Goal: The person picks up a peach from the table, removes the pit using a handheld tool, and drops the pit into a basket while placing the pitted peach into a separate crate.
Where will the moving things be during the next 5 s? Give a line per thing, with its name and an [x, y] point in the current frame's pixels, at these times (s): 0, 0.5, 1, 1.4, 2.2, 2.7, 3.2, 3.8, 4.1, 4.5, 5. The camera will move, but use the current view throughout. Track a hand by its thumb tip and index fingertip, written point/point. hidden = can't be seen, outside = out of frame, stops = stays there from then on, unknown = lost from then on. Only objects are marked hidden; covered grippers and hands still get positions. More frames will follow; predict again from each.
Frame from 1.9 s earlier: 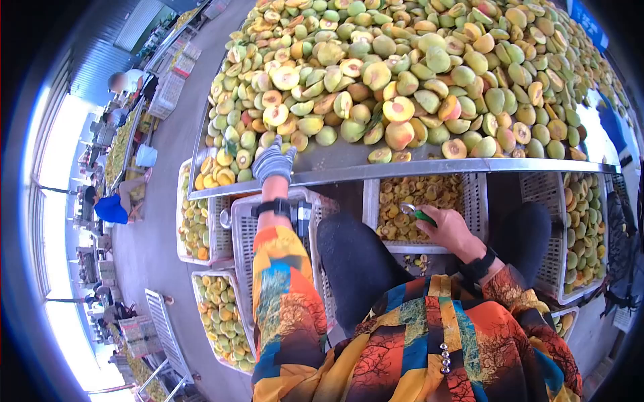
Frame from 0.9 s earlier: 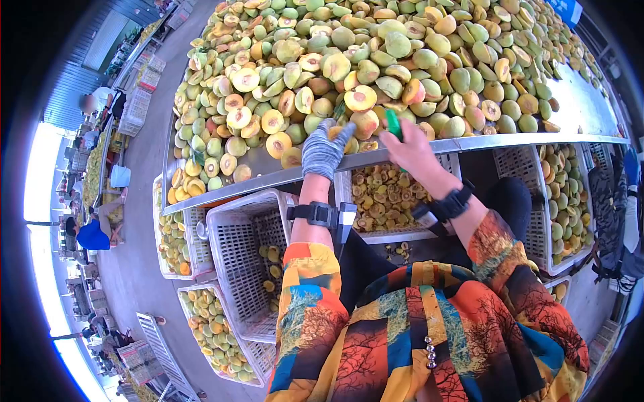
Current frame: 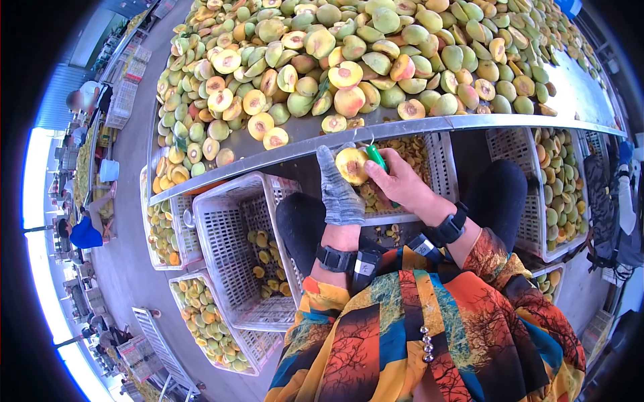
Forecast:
green-handled pitting tool: [376, 158] [371, 181] [364, 198] [373, 173] [361, 187] [364, 191] [359, 191] [355, 187] [359, 191] [361, 192] [355, 194]
yellow peach half: [351, 165] [355, 167] [351, 182] [354, 187] [346, 176] [350, 180] [354, 178] [342, 177] [352, 175] [346, 185] [348, 180]
left hand: [319, 152]/[352, 147] [330, 157]/[345, 146] [347, 149]/[362, 159] [326, 137]/[362, 144] [303, 151]/[345, 155] [320, 136]/[356, 160] [339, 144]/[348, 151] [326, 146]/[344, 150] [339, 153]/[347, 153] [334, 155]/[349, 158] [333, 157]/[340, 155]
right hand: [367, 165]/[370, 166] [369, 189]/[379, 190] [361, 207]/[371, 203] [358, 191]/[364, 171] [363, 191]/[372, 200] [362, 196]/[366, 203] [358, 191]/[363, 209] [357, 188]/[365, 210] [359, 190]/[362, 218] [361, 195]/[368, 198] [354, 194]/[358, 217]

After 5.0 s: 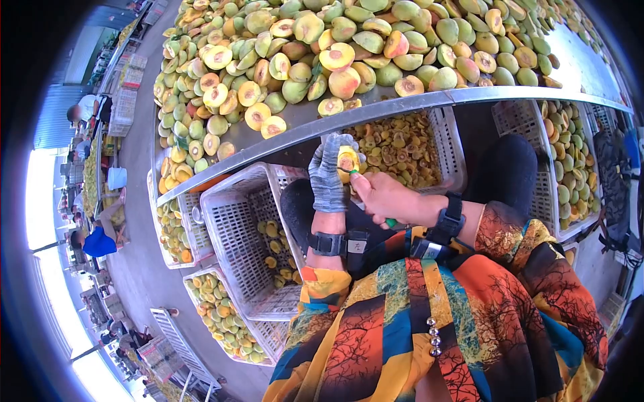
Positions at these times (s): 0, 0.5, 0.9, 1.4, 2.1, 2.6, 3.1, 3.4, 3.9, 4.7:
green-handled pitting tool: [355, 176] [361, 184] [362, 182] [370, 183] [363, 191] [361, 188] [364, 190] [369, 206] [369, 182] [360, 191]
yellow peach half: [347, 163] [352, 174] [348, 173] [344, 157] [349, 182] [350, 172] [356, 181] [354, 173] [357, 174] [348, 179]
left hand: [329, 140]/[338, 137] [341, 145]/[351, 149] [327, 145]/[344, 150] [298, 150]/[336, 137] [338, 140]/[363, 162] [326, 146]/[346, 150] [348, 156]/[358, 155] [335, 158]/[349, 150] [343, 146]/[357, 150] [337, 149]/[351, 152]
right hand: [354, 177]/[360, 200] [361, 185]/[371, 206] [358, 187]/[367, 193] [361, 163]/[363, 191] [363, 193]/[372, 209] [360, 185]/[368, 212] [364, 189]/[377, 215] [362, 188]/[365, 213] [366, 182]/[376, 199] [357, 186]/[370, 212]

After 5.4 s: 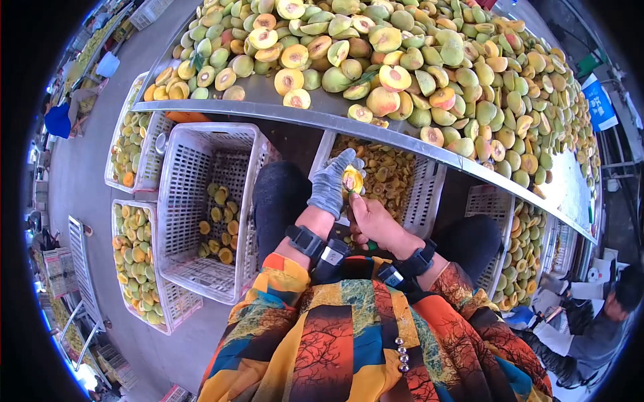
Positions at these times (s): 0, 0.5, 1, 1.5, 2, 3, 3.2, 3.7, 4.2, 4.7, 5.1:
green-handled pitting tool: [352, 201] [351, 201] [362, 188] [361, 194] [359, 193] [354, 200] [357, 198] [353, 202] [352, 216] [350, 220] [348, 224]
left hand: [349, 152]/[354, 155] [343, 151]/[351, 154] [323, 143]/[350, 153] [344, 148]/[360, 159] [336, 147]/[356, 151] [355, 154]/[366, 162] [362, 153]/[370, 167] [345, 159]/[355, 164] [346, 162]/[353, 166] [347, 161]/[356, 171] [341, 160]/[353, 177]
right hand: [353, 195]/[353, 220] [348, 203]/[354, 208] [366, 192]/[372, 196] [363, 195]/[368, 200] [359, 194]/[361, 202] [356, 195]/[353, 221] [358, 193]/[358, 223] [352, 194]/[351, 225] [354, 198]/[353, 231] [352, 202]/[348, 231] [347, 207]/[344, 235]

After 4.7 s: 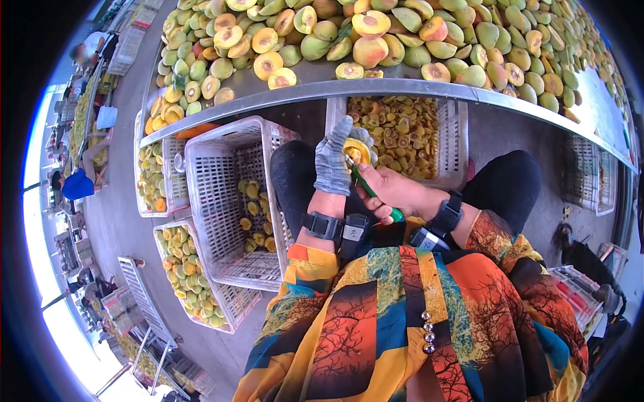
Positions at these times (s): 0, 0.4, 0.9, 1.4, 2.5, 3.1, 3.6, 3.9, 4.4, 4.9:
green-handled pitting tool: [364, 185] [364, 190] [401, 135] [410, 150] [417, 125] [412, 110] [414, 98] [408, 100] [394, 121] [390, 135]
yellow peach half: [356, 153] [352, 156] [332, 143] [344, 155] [241, 196] hidden hidden hidden hidden hidden
yellow peach half: [282, 79] [282, 79] [282, 79] [282, 79] [282, 79] [288, 66] [389, 98] [367, 100] [379, 107] [376, 116]
left hand: [345, 124]/[359, 132] [336, 125]/[355, 140] [297, 126]/[333, 126] [313, 130]/[349, 133] [252, 180]/[235, 169] [299, 66]/[280, 53] [372, 77]/[396, 89] [343, 68]/[367, 73] [356, 65]/[383, 79] [361, 66]/[388, 99]
right hand: [362, 166]/[366, 198] [358, 173]/[362, 202] [396, 141]/[401, 153] [404, 155]/[409, 165] [411, 135]/[422, 141] [402, 119]/[410, 106] [392, 98]/[393, 92] [407, 107]/[406, 110] [398, 124]/[403, 133] [390, 134]/[391, 164]

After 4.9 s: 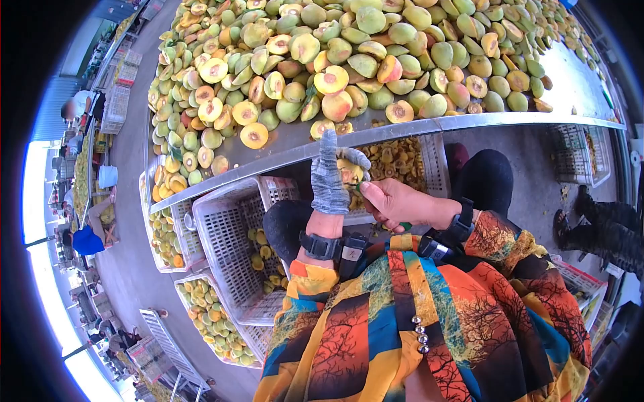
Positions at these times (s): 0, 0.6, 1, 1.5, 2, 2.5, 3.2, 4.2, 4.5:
green-handled pitting tool: [363, 188] [378, 171] [361, 187] [367, 214] [363, 215] [384, 193] [338, 187] [362, 158] [357, 165]
yellow peach half: [349, 174] [340, 180] [341, 179] [337, 182] [338, 183] [292, 177] [322, 189] hidden hidden
yellow peach half: [255, 135] [255, 135] [255, 135] [255, 135] [255, 135] [255, 135] [255, 135] [271, 134] [328, 162]
left hand: [327, 134]/[356, 157] [314, 151]/[343, 154] [303, 157]/[344, 156] [299, 160]/[338, 158] [307, 155]/[345, 164] [252, 163]/[293, 154] [307, 170]/[315, 168] [276, 131]/[262, 128] [315, 163]/[306, 143]
right hand: [363, 189]/[369, 212] [374, 179]/[382, 183] [360, 186]/[366, 209] [355, 193]/[361, 221] [352, 196]/[357, 227] [373, 181]/[371, 200] [339, 192]/[349, 193] [350, 172]/[358, 150] [339, 163]/[336, 160]

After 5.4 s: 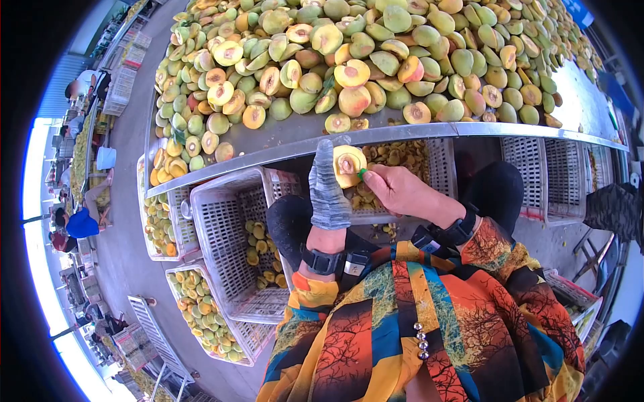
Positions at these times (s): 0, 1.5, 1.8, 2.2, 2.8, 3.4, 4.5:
green-handled pitting tool: [362, 173] [370, 209] [366, 212] [370, 212] [424, 171] [387, 178] [426, 177]
yellow peach half: [348, 166] [349, 178] [350, 186] [355, 187] [350, 180] [366, 177] hidden
left hand: [317, 149]/[341, 145] [317, 153]/[343, 151] [364, 159]/[367, 149] [350, 148]/[366, 167] [327, 153]/[345, 150] [345, 152]/[364, 158] [240, 232]/[225, 221]
right hand: [367, 176]/[373, 189] [362, 188]/[366, 221] [359, 192]/[362, 226] [363, 195]/[363, 225] [420, 147]/[412, 176] [388, 177]/[392, 196] [418, 189]/[428, 189]

